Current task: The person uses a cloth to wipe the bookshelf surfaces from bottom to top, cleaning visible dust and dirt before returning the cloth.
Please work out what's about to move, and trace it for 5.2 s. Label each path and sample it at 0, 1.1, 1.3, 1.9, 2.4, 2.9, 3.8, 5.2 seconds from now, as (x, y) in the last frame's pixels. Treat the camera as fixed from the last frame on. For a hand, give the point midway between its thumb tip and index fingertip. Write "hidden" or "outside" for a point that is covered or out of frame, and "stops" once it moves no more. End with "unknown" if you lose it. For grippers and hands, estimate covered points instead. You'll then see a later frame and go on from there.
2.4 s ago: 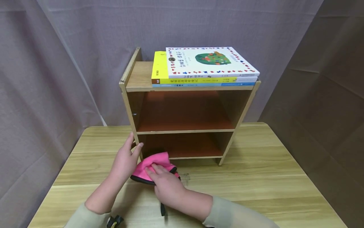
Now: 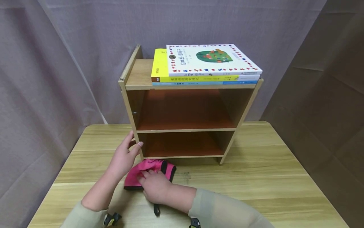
pink cloth with black trim: (148, 173) (154, 179) (157, 179) (166, 178) (173, 176) (180, 168) (201, 150) (212, 143)
right hand: (148, 183) (157, 186) (161, 184) (174, 180) (184, 178) (194, 170) (210, 156) (222, 152)

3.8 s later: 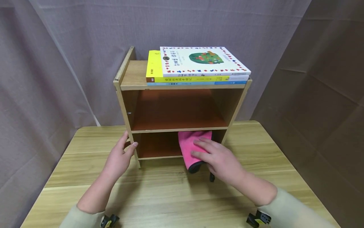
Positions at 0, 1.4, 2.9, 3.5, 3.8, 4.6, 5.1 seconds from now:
pink cloth with black trim: (195, 148) (205, 142) (208, 144) (206, 145) (204, 144) (202, 145) (199, 146)
right hand: (203, 154) (215, 150) (217, 150) (212, 150) (209, 151) (202, 152) (198, 151)

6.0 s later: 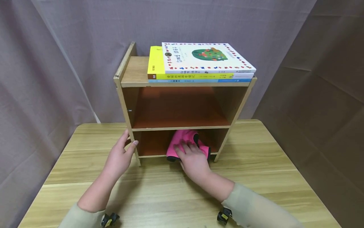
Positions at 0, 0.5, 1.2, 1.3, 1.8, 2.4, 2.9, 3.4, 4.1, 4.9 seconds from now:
pink cloth with black trim: (186, 144) (178, 145) (167, 146) (166, 146) (158, 146) (156, 146) (156, 146) (156, 145) (157, 141) (153, 142)
right hand: (185, 151) (176, 151) (167, 152) (165, 152) (158, 153) (154, 152) (155, 154) (157, 152) (161, 142) (161, 136)

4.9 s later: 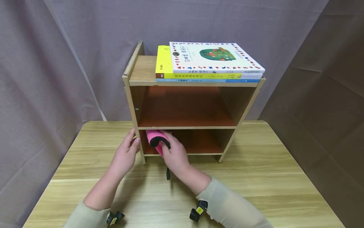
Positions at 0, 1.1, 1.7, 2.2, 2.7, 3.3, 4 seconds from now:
pink cloth with black trim: (159, 141) (145, 142) (146, 145) (147, 146) (148, 148) (153, 148) (166, 147)
right hand: (167, 136) (151, 139) (154, 146) (158, 153) (158, 156) (164, 154) (180, 149)

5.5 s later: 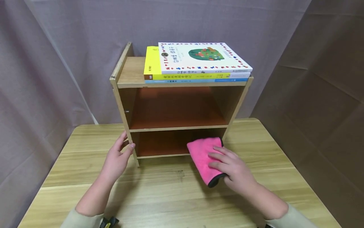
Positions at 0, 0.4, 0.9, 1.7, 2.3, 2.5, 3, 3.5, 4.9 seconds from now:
pink cloth with black trim: (207, 160) (218, 162) (235, 163) (257, 148) (245, 146) (239, 145) (229, 144) (224, 141) (220, 148)
right hand: (223, 165) (238, 168) (253, 168) (274, 151) (259, 147) (253, 148) (241, 148) (228, 147) (226, 155)

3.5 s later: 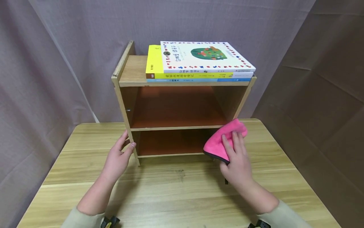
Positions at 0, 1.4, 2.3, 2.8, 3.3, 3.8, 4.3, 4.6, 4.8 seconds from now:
pink cloth with black trim: (225, 141) (221, 148) (218, 159) (218, 161) (222, 170) (231, 167) (234, 157) (235, 150) (231, 146)
right hand: (229, 147) (227, 155) (224, 163) (225, 165) (234, 160) (245, 163) (248, 155) (246, 148) (240, 144)

